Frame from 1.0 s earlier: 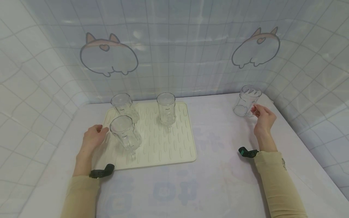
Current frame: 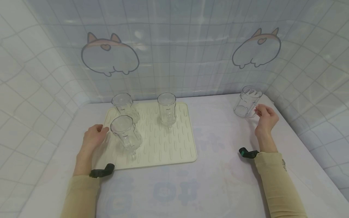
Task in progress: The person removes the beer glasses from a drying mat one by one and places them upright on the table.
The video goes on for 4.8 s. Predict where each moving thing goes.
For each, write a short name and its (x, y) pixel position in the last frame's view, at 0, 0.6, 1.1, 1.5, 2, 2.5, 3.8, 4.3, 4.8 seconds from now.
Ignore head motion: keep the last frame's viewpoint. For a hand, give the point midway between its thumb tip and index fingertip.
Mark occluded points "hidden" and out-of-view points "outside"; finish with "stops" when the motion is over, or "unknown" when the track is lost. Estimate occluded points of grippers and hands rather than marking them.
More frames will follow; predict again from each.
right hand: (256, 104) (262, 102) (258, 97) (244, 98) (226, 100) (208, 104) (175, 116) (167, 119) (164, 120)

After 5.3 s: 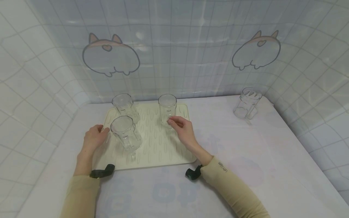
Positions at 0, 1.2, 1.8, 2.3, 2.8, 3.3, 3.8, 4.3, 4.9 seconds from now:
clear glass beer mug: (168, 111) (170, 111) (169, 112) (170, 112) (171, 112) (174, 112) (177, 112) (180, 113) (183, 115)
right hand: (164, 121) (166, 120) (164, 121) (165, 121) (166, 120) (168, 121) (171, 122) (175, 123) (178, 125)

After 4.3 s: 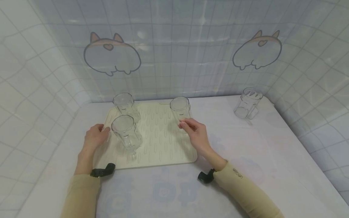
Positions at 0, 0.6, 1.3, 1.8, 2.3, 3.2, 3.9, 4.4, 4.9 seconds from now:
clear glass beer mug: (181, 113) (184, 114) (186, 117) (186, 118) (185, 118) (184, 118) stops
left hand: (97, 126) (98, 127) (98, 127) (98, 127) (98, 126) (96, 125) (96, 121) (95, 114) (104, 110)
right hand: (176, 123) (178, 124) (180, 128) (179, 129) (179, 130) (177, 134) (176, 136) stops

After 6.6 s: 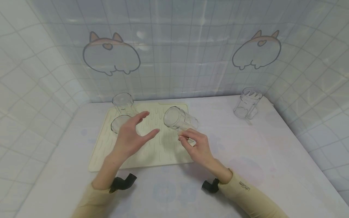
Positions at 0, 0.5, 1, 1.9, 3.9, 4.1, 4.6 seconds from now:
clear glass beer mug: (181, 121) (180, 122) (177, 124) (176, 126) (174, 127) (173, 125) (172, 123)
left hand: (148, 123) (155, 125) (159, 126) (160, 126) (159, 127) (157, 126) (155, 125)
right hand: (174, 139) (173, 141) (170, 143) (168, 146) (167, 147) (168, 145) (174, 138)

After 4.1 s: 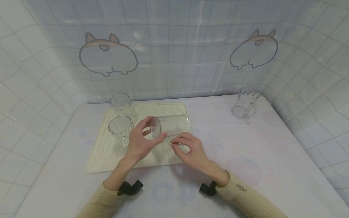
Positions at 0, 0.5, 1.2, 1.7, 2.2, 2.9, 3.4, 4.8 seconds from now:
clear glass beer mug: (171, 126) (170, 124) (168, 122) (167, 120) (166, 119) (171, 117) (172, 118) (170, 121)
left hand: (155, 127) (153, 126) (151, 125) (147, 123) (146, 122) (151, 125) (154, 127) (159, 134)
right hand: (166, 146) (172, 139) (179, 133) (181, 131) (177, 134) (183, 130) (184, 128) (180, 128)

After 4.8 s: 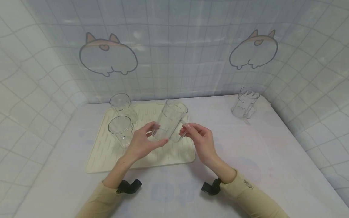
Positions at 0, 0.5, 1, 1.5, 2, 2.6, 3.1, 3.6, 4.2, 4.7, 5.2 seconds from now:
clear glass beer mug: (170, 121) (171, 122) (172, 121) (173, 121) (174, 119) (175, 118) (176, 117) (179, 116) (187, 113) (194, 108) (200, 106)
left hand: (158, 133) (159, 134) (159, 133) (152, 126) (118, 109) (87, 109) (92, 123) (93, 125) stops
right hand: (180, 128) (179, 129) (178, 131) (177, 131) (178, 130) (178, 128) (179, 127) (181, 125) (189, 119) (196, 114) (201, 111)

